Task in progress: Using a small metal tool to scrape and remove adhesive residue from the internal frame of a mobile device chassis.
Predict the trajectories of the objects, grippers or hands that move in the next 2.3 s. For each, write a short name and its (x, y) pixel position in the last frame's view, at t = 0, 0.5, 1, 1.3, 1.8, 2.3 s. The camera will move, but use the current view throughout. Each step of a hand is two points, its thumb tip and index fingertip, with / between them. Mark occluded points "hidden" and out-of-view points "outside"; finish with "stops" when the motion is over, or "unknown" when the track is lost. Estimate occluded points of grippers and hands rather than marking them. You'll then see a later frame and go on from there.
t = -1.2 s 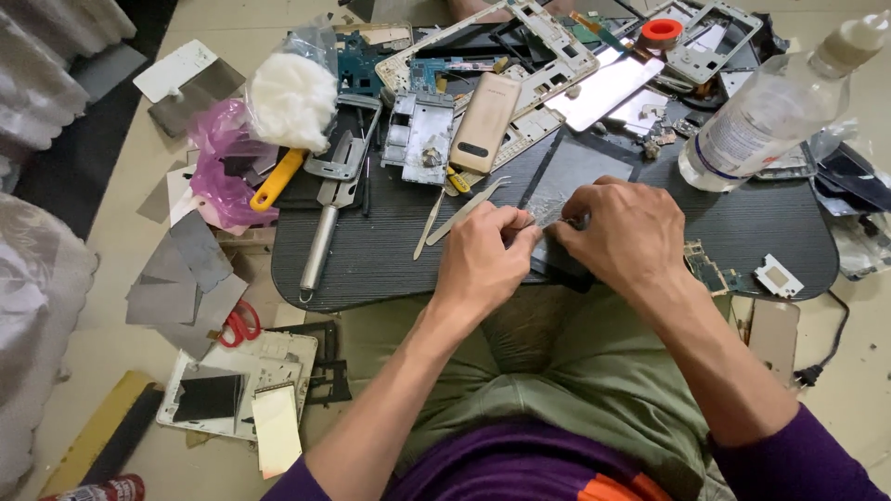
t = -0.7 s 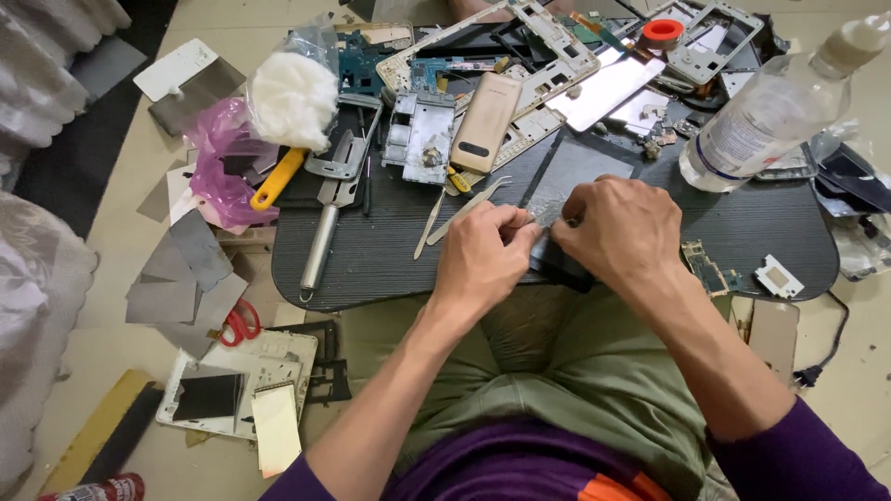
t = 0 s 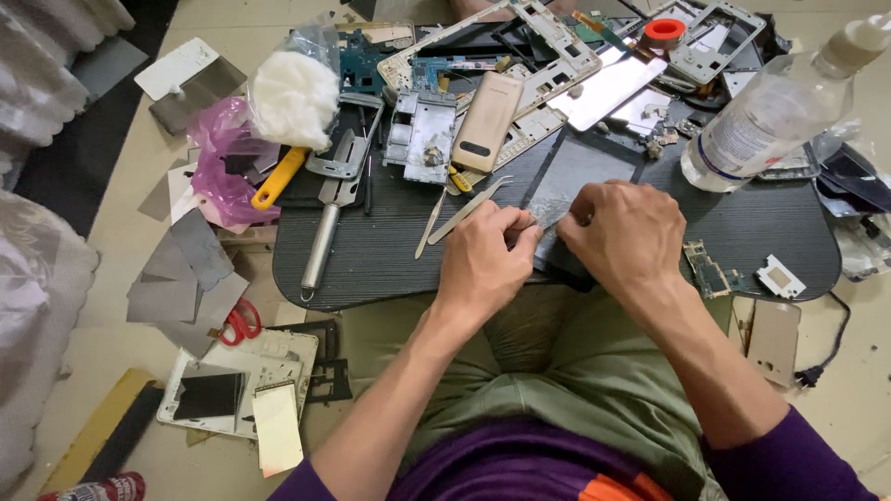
small metal scraping blade: (558, 227) (563, 226) (556, 190) (442, 158) (425, 155) (438, 153)
left hand: (534, 233)/(532, 236) (536, 232)/(531, 233) (534, 234)/(530, 232) (518, 241)/(514, 256) stops
right hand: (578, 214)/(582, 219) (577, 212)/(579, 212) (561, 176)/(564, 179) (443, 150)/(452, 156) (431, 144)/(432, 149) (444, 136)/(447, 143)

